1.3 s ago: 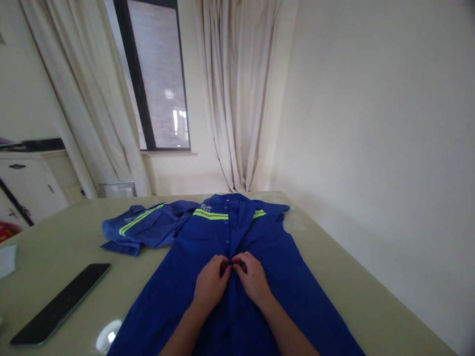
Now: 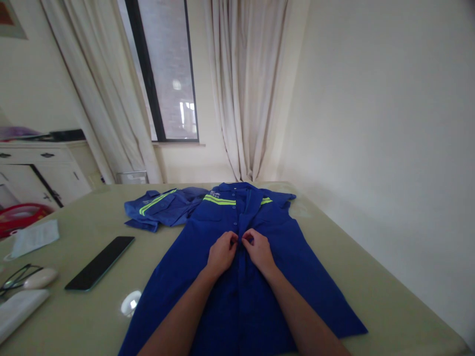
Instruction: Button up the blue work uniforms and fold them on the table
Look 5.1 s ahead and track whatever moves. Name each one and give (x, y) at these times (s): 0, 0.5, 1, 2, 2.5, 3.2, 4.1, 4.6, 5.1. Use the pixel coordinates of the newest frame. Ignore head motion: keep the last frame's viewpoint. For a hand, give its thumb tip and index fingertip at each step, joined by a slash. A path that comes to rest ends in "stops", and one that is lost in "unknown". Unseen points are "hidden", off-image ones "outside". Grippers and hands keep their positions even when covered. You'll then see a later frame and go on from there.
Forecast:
left hand: (234, 243)/(238, 240) (234, 240)/(238, 240) (235, 238)/(238, 239) (237, 239)/(242, 237) (230, 244)/(235, 234) (235, 225)/(235, 225) (233, 223)/(236, 223) stops
right hand: (244, 239)/(242, 239) (244, 242)/(239, 240) (243, 239)/(239, 239) (242, 236)/(240, 241) (239, 224)/(241, 225) (241, 222)/(239, 223) (241, 226)/(236, 225) (241, 226)/(237, 227) (239, 220)/(235, 225)

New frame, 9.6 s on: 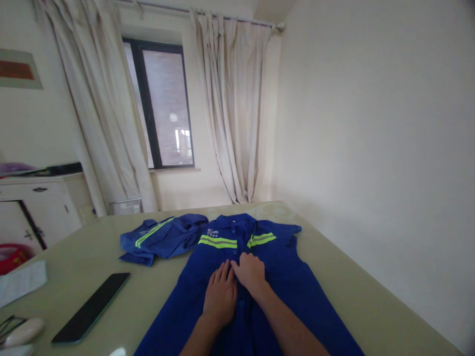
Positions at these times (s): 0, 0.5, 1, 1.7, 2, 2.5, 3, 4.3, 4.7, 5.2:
blue work shirt with reflective stripes: (239, 289) (238, 293) (241, 294) (241, 295) (241, 293) (241, 293) (241, 293) (240, 312) (243, 310) (244, 311)
left hand: (232, 281)/(235, 264) (232, 260)/(234, 258) (233, 257)/(236, 259) (232, 260)/(235, 259) (232, 260)/(236, 260) (231, 260)/(236, 259) (234, 256)/(235, 257) (225, 283)/(226, 269) (222, 261)/(223, 260) (229, 258)/(232, 260)
right hand: (235, 258)/(240, 262) (244, 260)/(242, 260) (242, 259)/(239, 253) (240, 259)/(237, 259) (239, 259)/(235, 258) (240, 258)/(236, 259) (238, 259)/(235, 260) (229, 262)/(232, 262) (239, 260)/(234, 258) (241, 253)/(234, 249)

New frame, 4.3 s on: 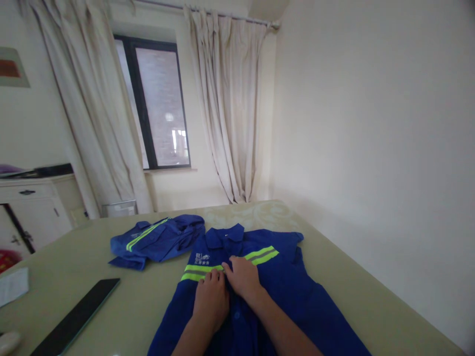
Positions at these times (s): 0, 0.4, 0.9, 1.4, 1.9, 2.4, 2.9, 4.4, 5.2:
left hand: (221, 286)/(223, 271) (218, 263)/(220, 262) (225, 260)/(228, 262) (224, 256)/(227, 256) (225, 256)/(229, 254) (226, 257)/(230, 253) (229, 255)/(229, 253) (227, 255)/(222, 255) (229, 256)/(224, 258)
right hand: (225, 264)/(229, 264) (236, 262)/(231, 260) (238, 255)/(230, 250) (237, 254)/(232, 255) (232, 254)/(228, 253) (236, 258)/(230, 252) (232, 256)/(227, 259) (231, 258)/(230, 259) (233, 255)/(231, 258)

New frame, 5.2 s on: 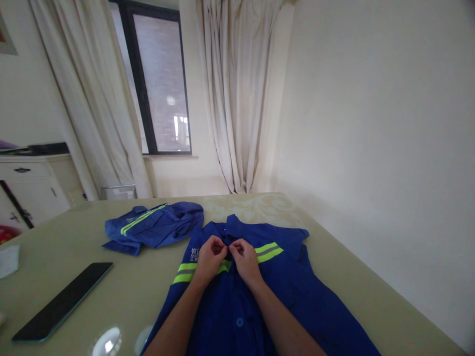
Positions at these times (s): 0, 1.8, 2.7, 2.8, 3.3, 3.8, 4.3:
blue work shirt with reflective stripes: (238, 306) (251, 307) (240, 286) (241, 283) (240, 275) stops
left hand: (228, 246)/(223, 247) (219, 263)/(217, 269) (212, 265)/(206, 248) (211, 261)/(205, 244) (211, 251)/(207, 237) stops
right hand: (232, 245)/(230, 248) (225, 261)/(222, 263) (240, 228)/(240, 225) (241, 225)/(241, 223) (300, 220)/(305, 226) (309, 221)/(309, 225) (284, 244)/(282, 233)

